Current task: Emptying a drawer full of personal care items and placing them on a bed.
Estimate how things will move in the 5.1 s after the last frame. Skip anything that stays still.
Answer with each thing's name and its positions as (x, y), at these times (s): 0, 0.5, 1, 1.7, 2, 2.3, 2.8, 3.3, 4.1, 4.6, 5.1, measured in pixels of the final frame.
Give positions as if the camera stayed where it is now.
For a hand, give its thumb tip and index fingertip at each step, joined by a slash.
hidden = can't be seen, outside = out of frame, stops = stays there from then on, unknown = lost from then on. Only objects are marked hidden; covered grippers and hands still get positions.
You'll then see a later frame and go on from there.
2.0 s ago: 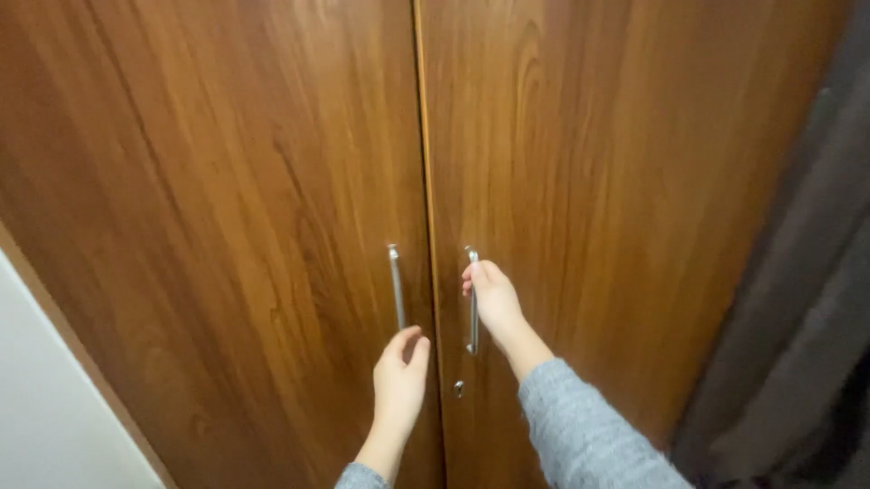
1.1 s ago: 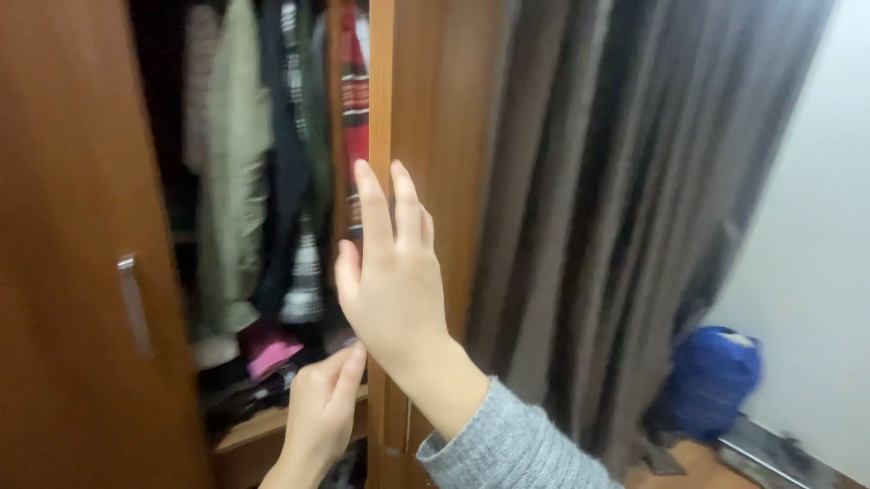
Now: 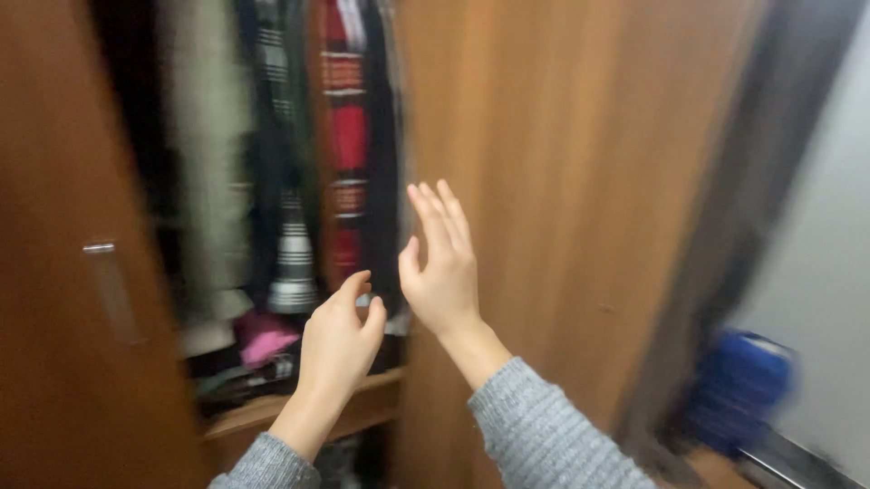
wooden wardrobe door without lock: (75, 272) (75, 272) outside outside outside outside outside hidden outside outside outside
left hand: (379, 299)/(369, 274) (31, 279)/(32, 269) (51, 263)/(68, 250) outside (13, 217)/outside outside outside unknown
right hand: (416, 241)/(412, 190) (168, 251)/(175, 215) (98, 263)/(112, 235) (112, 242)/(121, 239) (89, 268)/(125, 255) (34, 313)/(63, 304) outside unknown

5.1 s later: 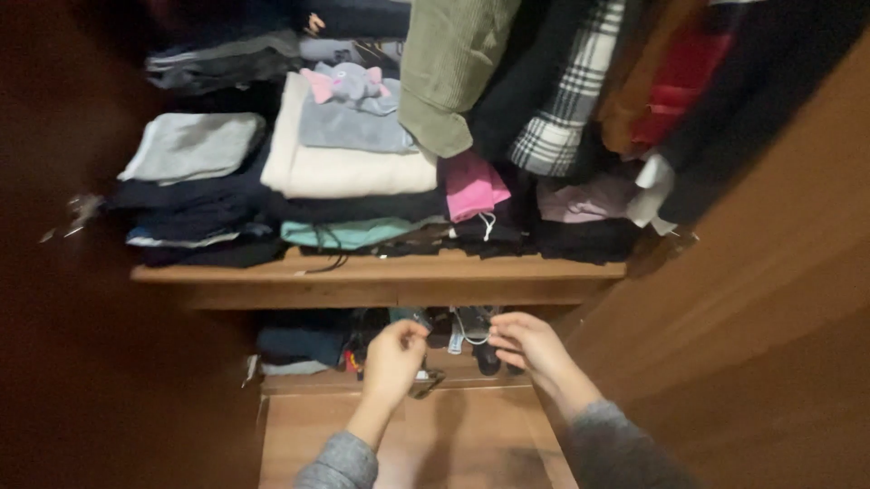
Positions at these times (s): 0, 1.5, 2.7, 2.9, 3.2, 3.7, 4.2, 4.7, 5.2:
wooden drawer: (496, 292) (504, 315) (511, 330) (513, 345) (519, 372) (529, 412) stops
left hand: (417, 340)/(425, 337) (460, 307)/(456, 265) (458, 374)/(463, 378) (459, 409)/(465, 412) (464, 467)/(472, 467) outside outside outside outside
right hand: (499, 328)/(492, 319) (545, 329)/(525, 325) (534, 382)/(548, 381) (542, 416)/(554, 414) (555, 471)/(567, 465) outside outside outside outside

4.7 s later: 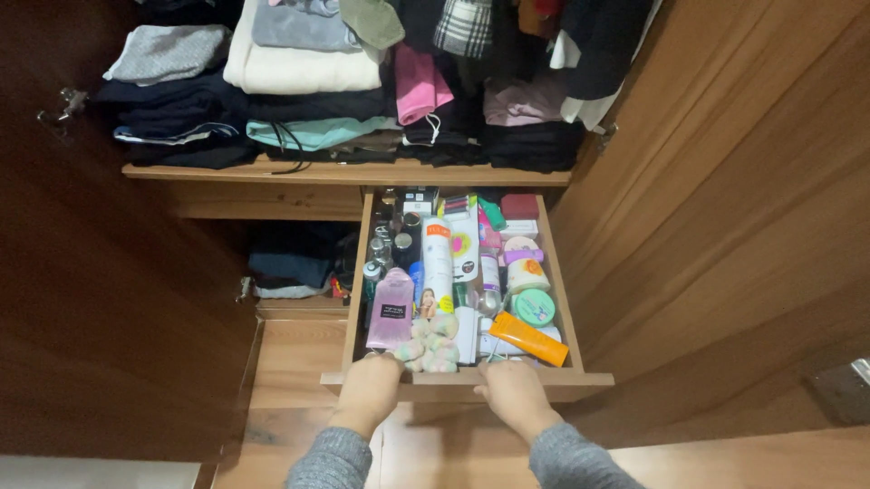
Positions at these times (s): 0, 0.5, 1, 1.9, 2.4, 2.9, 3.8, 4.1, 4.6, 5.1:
white pack of cotton pads: (436, 268) (436, 268) (436, 268) (410, 229) (343, 276) (349, 282) (313, 270) (308, 268) (322, 266) (294, 276)
pink lotion tube: (391, 310) (391, 310) (391, 310) (391, 310) (391, 310) (391, 307) (334, 250) (330, 247) (348, 243) (317, 250)
pastel fluffy scrunchies: (431, 345) (431, 345) (431, 345) (431, 345) (431, 345) (431, 345) (415, 370) (407, 292) (390, 306) (359, 302)
left hand: (387, 381)/(401, 382) (397, 379)/(399, 376) (381, 316)/(385, 311) (390, 236)/(388, 241) (356, 272)/(356, 273) (356, 279)/(360, 276) (331, 265)/(326, 262) (319, 255)/(323, 269) (328, 253)/(338, 266) (298, 259)/(313, 277)
right hand: (476, 391)/(489, 384) (484, 376)/(486, 375) (469, 322)/(470, 317) (396, 263)/(412, 247) (399, 294)/(417, 295) (411, 297)/(426, 296) (410, 333)/(415, 329) (397, 259)/(403, 253) (379, 271)/(382, 264) (410, 308)/(417, 310)

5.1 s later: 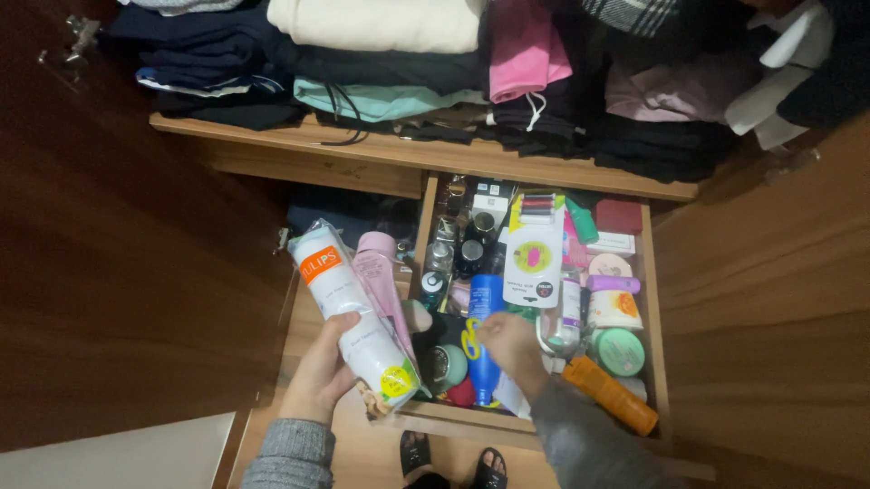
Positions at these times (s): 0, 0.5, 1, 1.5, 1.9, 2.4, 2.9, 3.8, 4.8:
white pack of cotton pads: (352, 318) (393, 312) (414, 322) (467, 350) outside outside hidden hidden outside
pink lotion tube: (382, 285) (426, 283) (454, 295) (527, 343) outside hidden hidden hidden hidden
pastel fluffy scrunchies: (416, 318) (449, 316) (465, 327) hidden hidden hidden hidden outside outside
yellow-handled scissors: (472, 340) (546, 335) (539, 373) (623, 339) outside outside hidden hidden outside
small white box: (513, 394) (513, 394) (543, 387) (615, 355) outside outside hidden hidden outside
left hand: (361, 306)/(373, 311) (398, 301)/(408, 307) (417, 321)/(415, 307) (478, 329)/(453, 309) (563, 399)/(519, 349) outside outside outside outside
right hand: (475, 334)/(480, 332) (537, 317)/(539, 311) (525, 363)/(539, 346) (593, 318)/(601, 290) (734, 409)/(737, 373) outside unknown

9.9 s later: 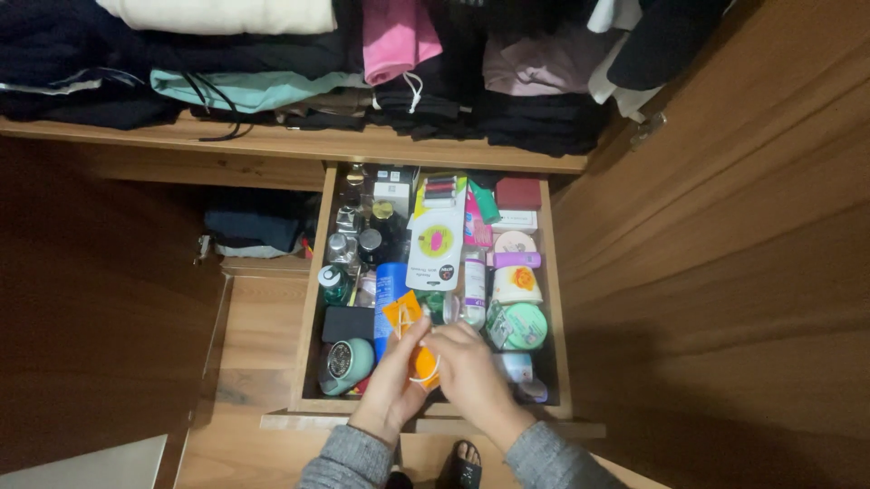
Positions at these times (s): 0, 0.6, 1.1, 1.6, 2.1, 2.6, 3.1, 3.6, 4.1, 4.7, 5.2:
orange tube: (413, 340) (363, 319) (359, 332) (334, 330) (283, 322) (284, 307) (319, 321) outside outside outside outside
white charging cable: (419, 346) (375, 329) (363, 343) (324, 338) (274, 326) (276, 305) (307, 312) outside outside outside outside
pale lavender tube: (510, 367) (510, 367) (455, 355) (377, 370) (323, 362) (320, 355) (360, 378) outside outside outside outside
blue plastic bottle: (389, 306) (389, 306) (389, 306) (389, 306) (394, 321) (407, 304) (442, 330) outside outside outside outside
left hand: (429, 322)/(428, 310) (378, 328)/(374, 311) (365, 345)/(373, 318) (323, 323)/(341, 316) (273, 310)/(296, 297) (275, 294)/(300, 286) (312, 311)/(335, 294) outside outside outside outside
right hand: (442, 352)/(418, 336) (455, 390)/(455, 326) (444, 359)/(457, 345) (390, 326)/(388, 322) (372, 358)/(396, 347) (400, 355)/(412, 350) (455, 438)/(472, 414) outside outside outside outside

